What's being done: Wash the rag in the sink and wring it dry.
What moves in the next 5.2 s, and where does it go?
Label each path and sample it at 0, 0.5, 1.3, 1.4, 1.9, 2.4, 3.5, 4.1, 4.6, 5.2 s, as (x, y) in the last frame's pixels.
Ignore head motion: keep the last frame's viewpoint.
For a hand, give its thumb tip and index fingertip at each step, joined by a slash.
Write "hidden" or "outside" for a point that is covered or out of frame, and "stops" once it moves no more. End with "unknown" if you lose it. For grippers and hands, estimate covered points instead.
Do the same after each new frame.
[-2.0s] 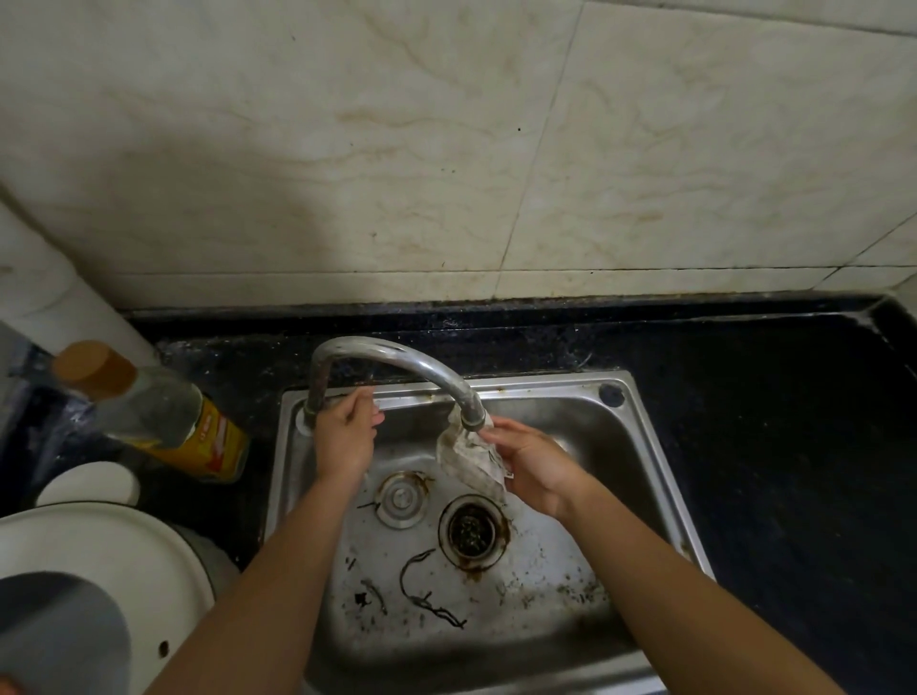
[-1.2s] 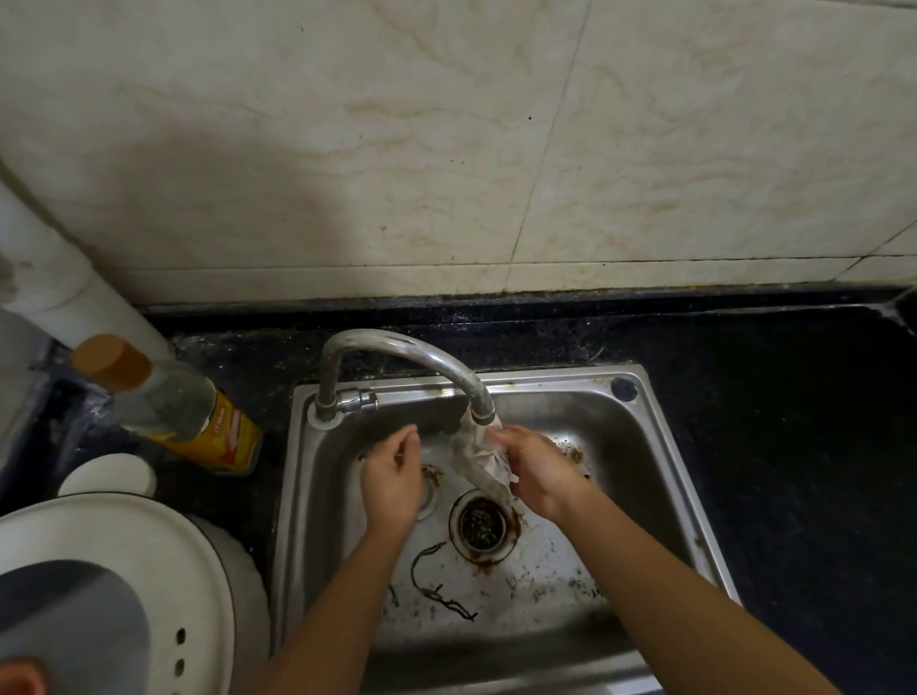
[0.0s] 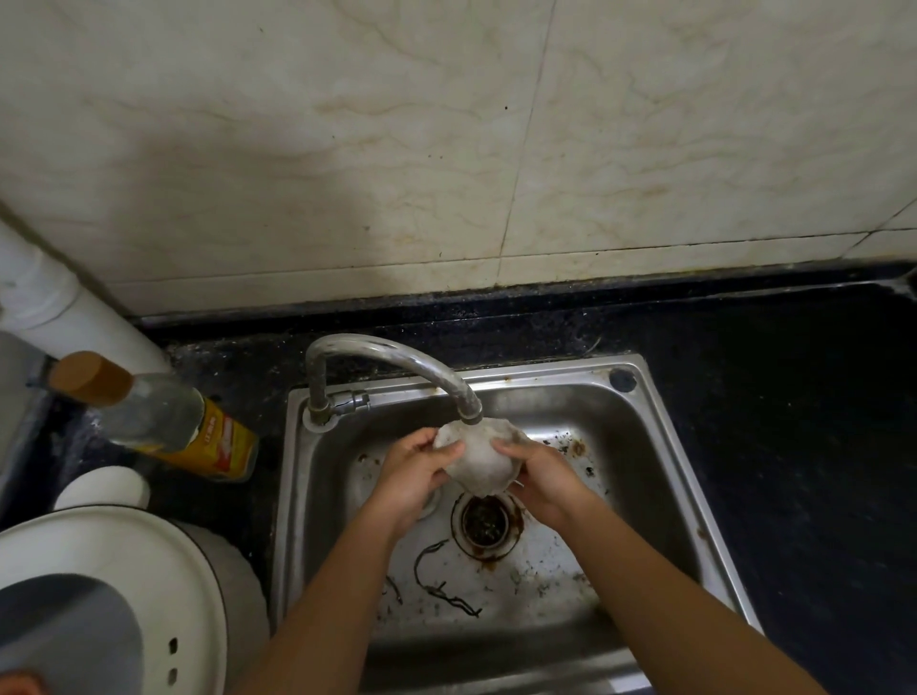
white rag: (480, 454) (470, 457) (454, 448) (459, 452) (461, 466) (467, 469) (459, 470) (459, 475) (443, 474) (466, 465)
left hand: (463, 445)/(465, 434) (440, 415)/(447, 421) (429, 397)/(439, 406) (433, 392)/(449, 406) (434, 411)/(450, 424) (446, 413)/(460, 422) (451, 418)/(456, 432) (451, 427)/(458, 439) (420, 409)/(441, 433) (464, 424)/(463, 430)
right hand: (489, 443)/(484, 435) (478, 444)/(476, 447) (475, 411)/(457, 445) (473, 421)/(454, 439) (452, 423)/(445, 431) (479, 405)/(465, 441) (463, 409)/(458, 437) (465, 415)/(465, 450) (440, 425)/(450, 433) (477, 417)/(469, 435)

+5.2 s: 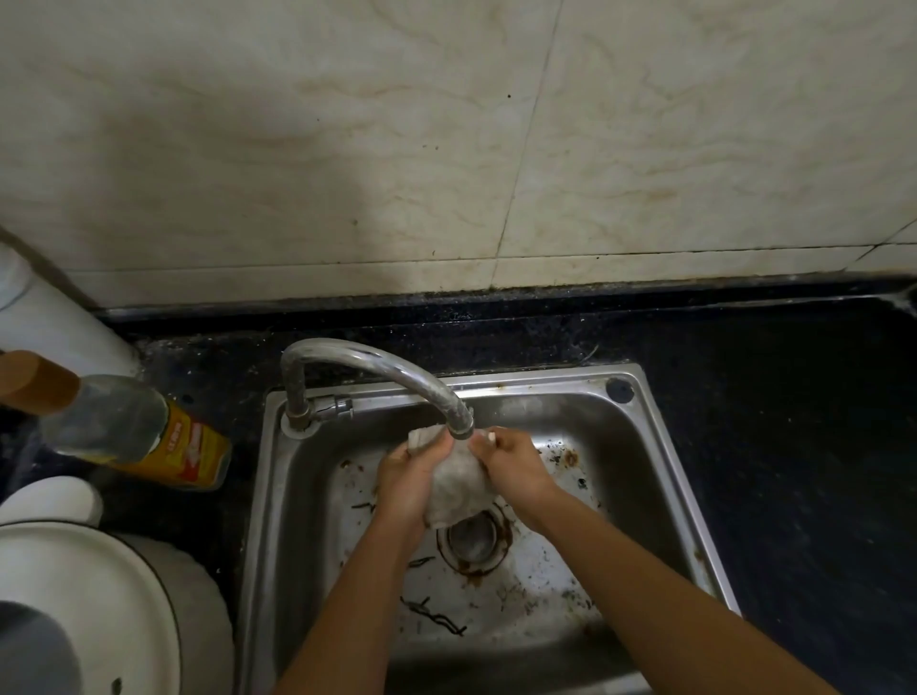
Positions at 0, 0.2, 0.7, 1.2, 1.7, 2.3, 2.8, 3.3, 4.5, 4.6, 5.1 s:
white rag: (454, 479) (460, 480) (451, 472) (441, 471) (442, 474) (442, 461) (452, 452) (443, 466) (440, 457) stops
left hand: (453, 435)/(452, 441) (448, 418)/(457, 443) (433, 430)/(455, 447) (405, 400)/(447, 430) (434, 425)/(457, 445) (426, 420)/(425, 417) (426, 424)/(433, 434) (429, 413)/(459, 442) (433, 448)/(439, 446) (431, 455)/(430, 440) (431, 430)/(445, 432)
right hand: (467, 427)/(458, 447) (474, 419)/(468, 459) (458, 433)/(456, 450) (433, 441)/(430, 462) (446, 434)/(449, 474) (454, 440)/(463, 424) (460, 438)/(454, 444) (431, 437)/(448, 445) (460, 445)/(461, 446) (450, 449)/(449, 445) (456, 422)/(458, 457)

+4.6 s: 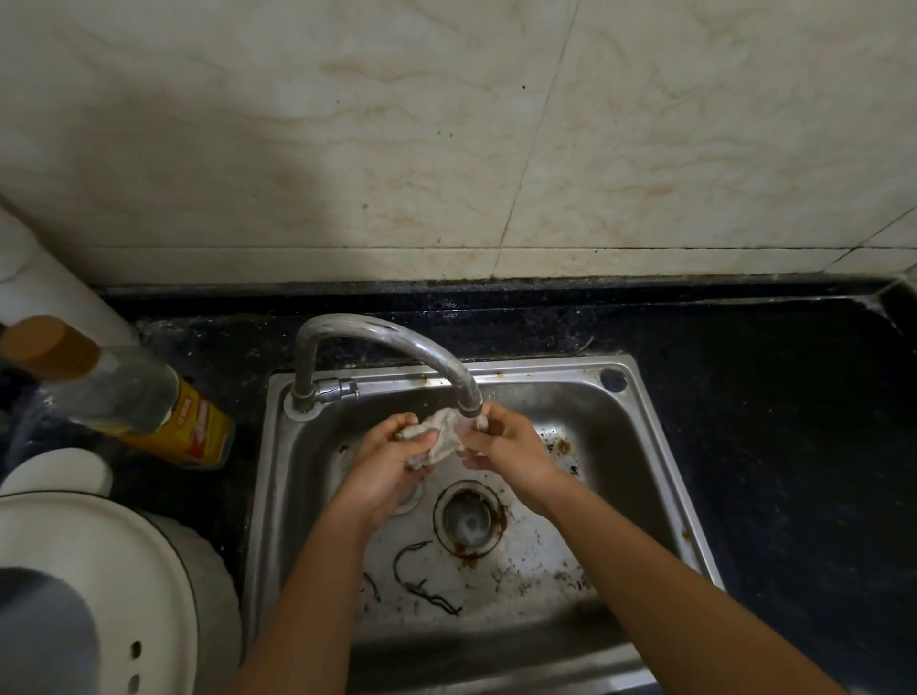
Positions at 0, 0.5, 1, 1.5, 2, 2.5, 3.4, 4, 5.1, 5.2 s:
white rag: (441, 434) (445, 434) (451, 436) (437, 441) (446, 434) (447, 433) (471, 445) (466, 439) (457, 444) (456, 444)
left hand: (437, 435)/(436, 422) (438, 411)/(451, 414) (445, 394)/(467, 415) (438, 411)/(448, 425) (446, 443)/(448, 415) (432, 410)/(456, 429) (458, 406)/(470, 438) (461, 394)/(473, 412) (446, 418)/(466, 441) (453, 417)/(473, 440)
right hand: (456, 429)/(455, 426) (461, 405)/(463, 437) (466, 418)/(460, 444) (443, 426)/(443, 430) (469, 410)/(459, 432) (461, 427)/(453, 416) (479, 399)/(464, 435) (467, 393)/(466, 416) (447, 413)/(456, 447) (462, 400)/(465, 433)

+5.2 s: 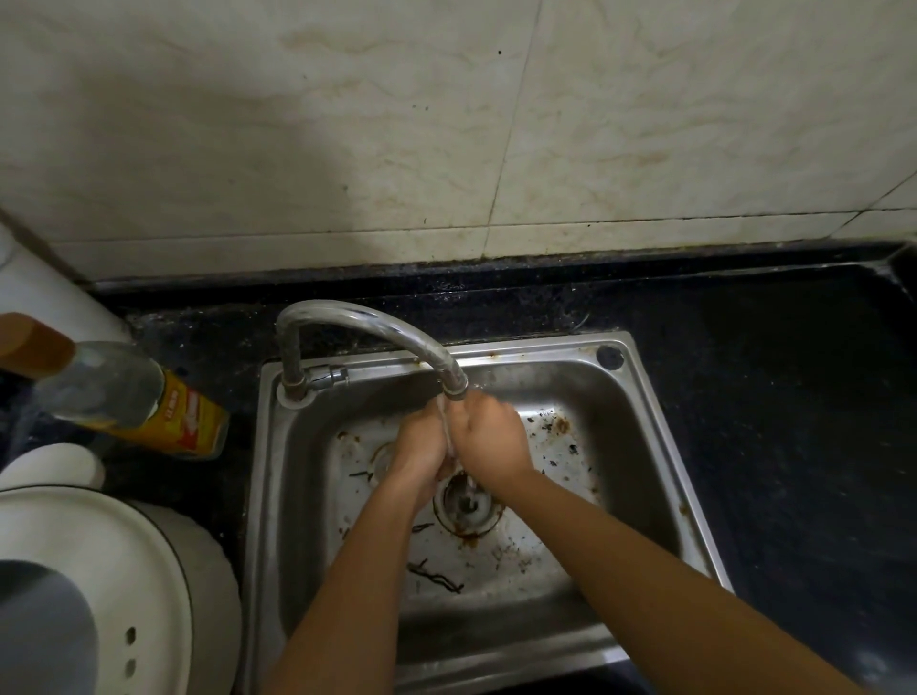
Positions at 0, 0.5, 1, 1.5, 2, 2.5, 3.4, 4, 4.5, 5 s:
white rag: (447, 427) (440, 417) (441, 421) (444, 420) (434, 431) (430, 417) (447, 416) (444, 414) (439, 459) (439, 416)
left hand: (443, 400)/(464, 422) (428, 390)/(453, 408) (419, 416)/(416, 381) (424, 391)/(426, 387) (410, 381)/(426, 404) (409, 391)/(418, 392) (438, 399)/(443, 393) (416, 383)/(424, 395) (422, 389)/(451, 400) (412, 372)/(436, 390)
right hand: (451, 383)/(456, 416) (443, 390)/(448, 408) (433, 415)/(429, 407) (445, 417)/(443, 393) (437, 395)/(435, 418) (442, 422)/(434, 416) (442, 410)/(439, 392) (465, 372)/(462, 408) (435, 397)/(441, 421) (461, 373)/(440, 398)

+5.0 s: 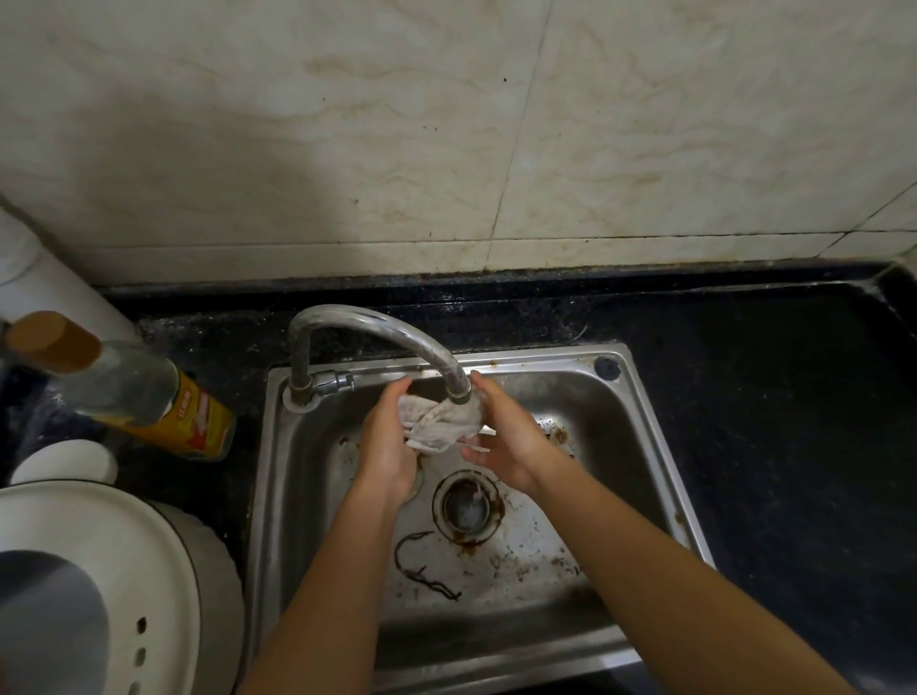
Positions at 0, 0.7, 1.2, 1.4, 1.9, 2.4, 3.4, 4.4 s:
white rag: (441, 421) (430, 422) (440, 426) (432, 429) (445, 423) (457, 418) (438, 414) (483, 451)
left hand: (416, 378)/(439, 396) (425, 402)/(444, 428) (435, 405)/(439, 399) (416, 399)/(430, 409) (426, 392)/(445, 427) (436, 382)/(456, 400) (360, 387)/(349, 366) (436, 438)/(456, 457)
right hand: (464, 380)/(442, 404) (433, 399)/(436, 404) (441, 397)/(435, 418) (434, 411)/(433, 415) (445, 395)/(442, 427) (461, 403)/(450, 405) (433, 422)/(440, 410) (496, 473)/(480, 445)

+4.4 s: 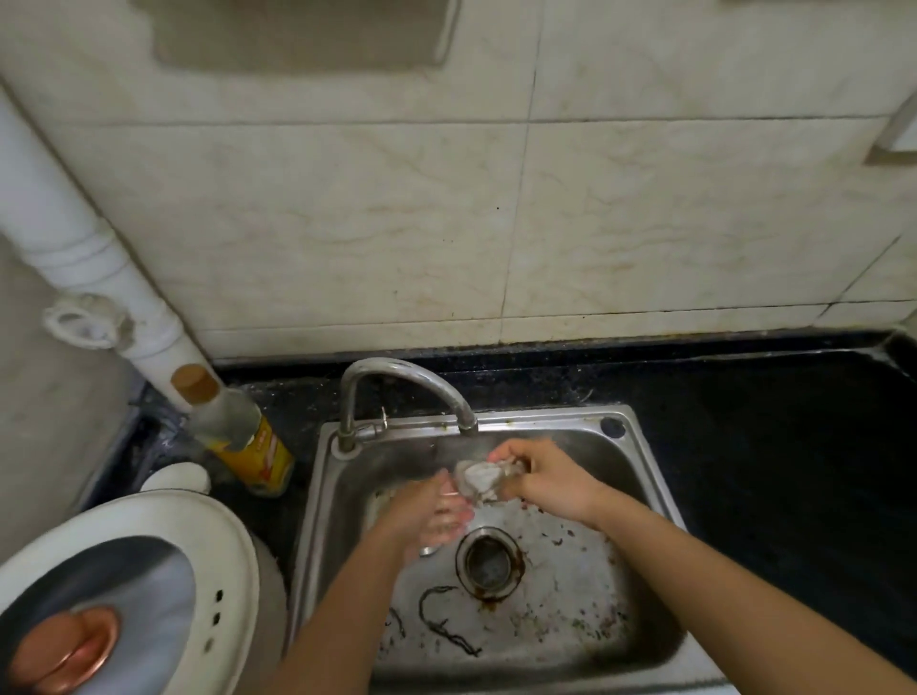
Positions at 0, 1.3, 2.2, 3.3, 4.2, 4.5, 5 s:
white rag: (484, 477) (517, 458) (528, 417) (518, 432) (532, 382) (542, 386) (532, 362)
left hand: (450, 472)/(467, 490) (531, 490)/(520, 495) (552, 456)/(533, 461) (502, 425)/(501, 408) (473, 355)/(475, 360) (520, 377)/(523, 375) (492, 348)/(491, 340)
right hand: (495, 496)/(483, 472) (532, 432)/(523, 426) (535, 408)/(535, 390) (517, 461)/(530, 466) (553, 362)/(542, 366) (553, 371)/(528, 362) (566, 344)/(555, 344)

